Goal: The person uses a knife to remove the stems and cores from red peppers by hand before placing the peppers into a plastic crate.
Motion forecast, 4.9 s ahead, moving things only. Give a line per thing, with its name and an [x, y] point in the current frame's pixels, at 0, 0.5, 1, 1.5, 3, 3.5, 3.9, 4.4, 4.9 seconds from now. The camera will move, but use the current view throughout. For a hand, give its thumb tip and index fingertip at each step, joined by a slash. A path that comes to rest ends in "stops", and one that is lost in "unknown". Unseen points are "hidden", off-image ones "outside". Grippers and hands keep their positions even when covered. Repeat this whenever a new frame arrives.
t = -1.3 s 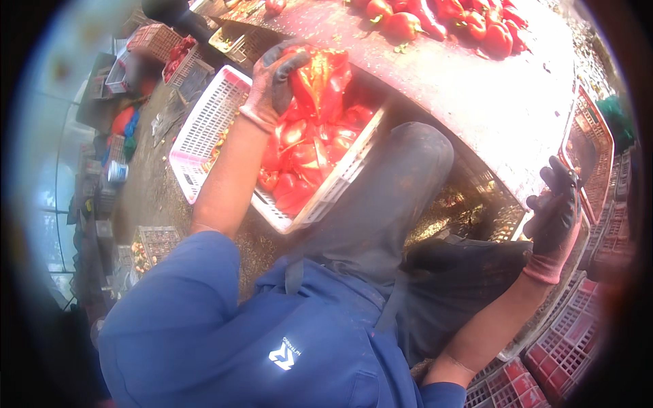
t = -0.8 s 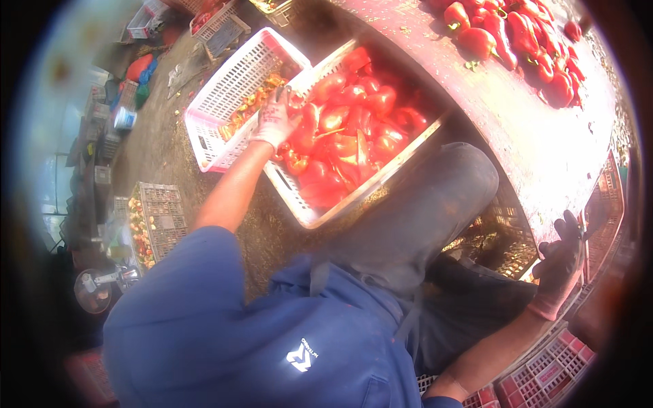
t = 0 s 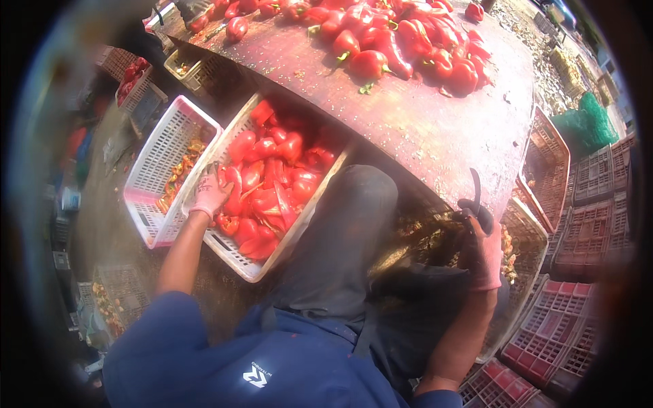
red bell pepper with stem: [368, 65] [374, 66] [396, 81] [445, 123] [466, 163] [467, 188] [461, 193] [458, 196] hidden
curved knife: [475, 196] [456, 198] [452, 191] [475, 172] [491, 180] [489, 183] [483, 189] [481, 188] hidden
left hand: [233, 182]/[219, 161] [360, 78]/[374, 49] [403, 99]/[392, 67] [451, 113]/[449, 107] [470, 163]/[469, 136] [465, 207]/[474, 168] [449, 216]/[465, 175] [456, 216]/[468, 186] [459, 204]/[467, 174]
right hand: [467, 213]/[464, 206] [449, 215]/[459, 202] [447, 208]/[457, 194] [467, 194]/[468, 182] [470, 192]/[471, 184] [469, 195]/[470, 189] [456, 209]/[464, 193] [455, 215]/[462, 197] [457, 207]/[467, 186]

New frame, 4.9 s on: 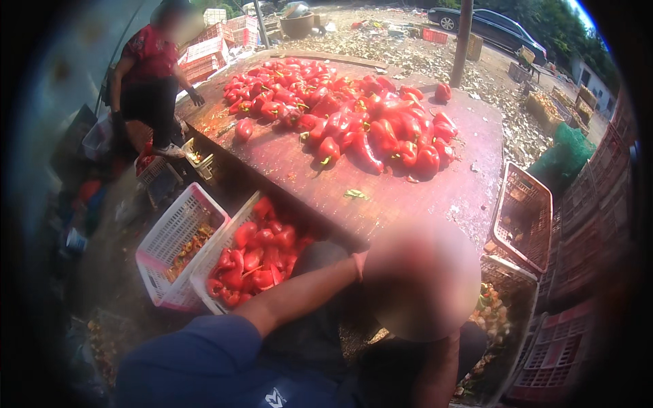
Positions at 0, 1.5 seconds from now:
left hand: [419, 270]/[428, 245] [399, 233]/[404, 226]
right hand: [422, 273]/[431, 255] [412, 264]/[422, 247]

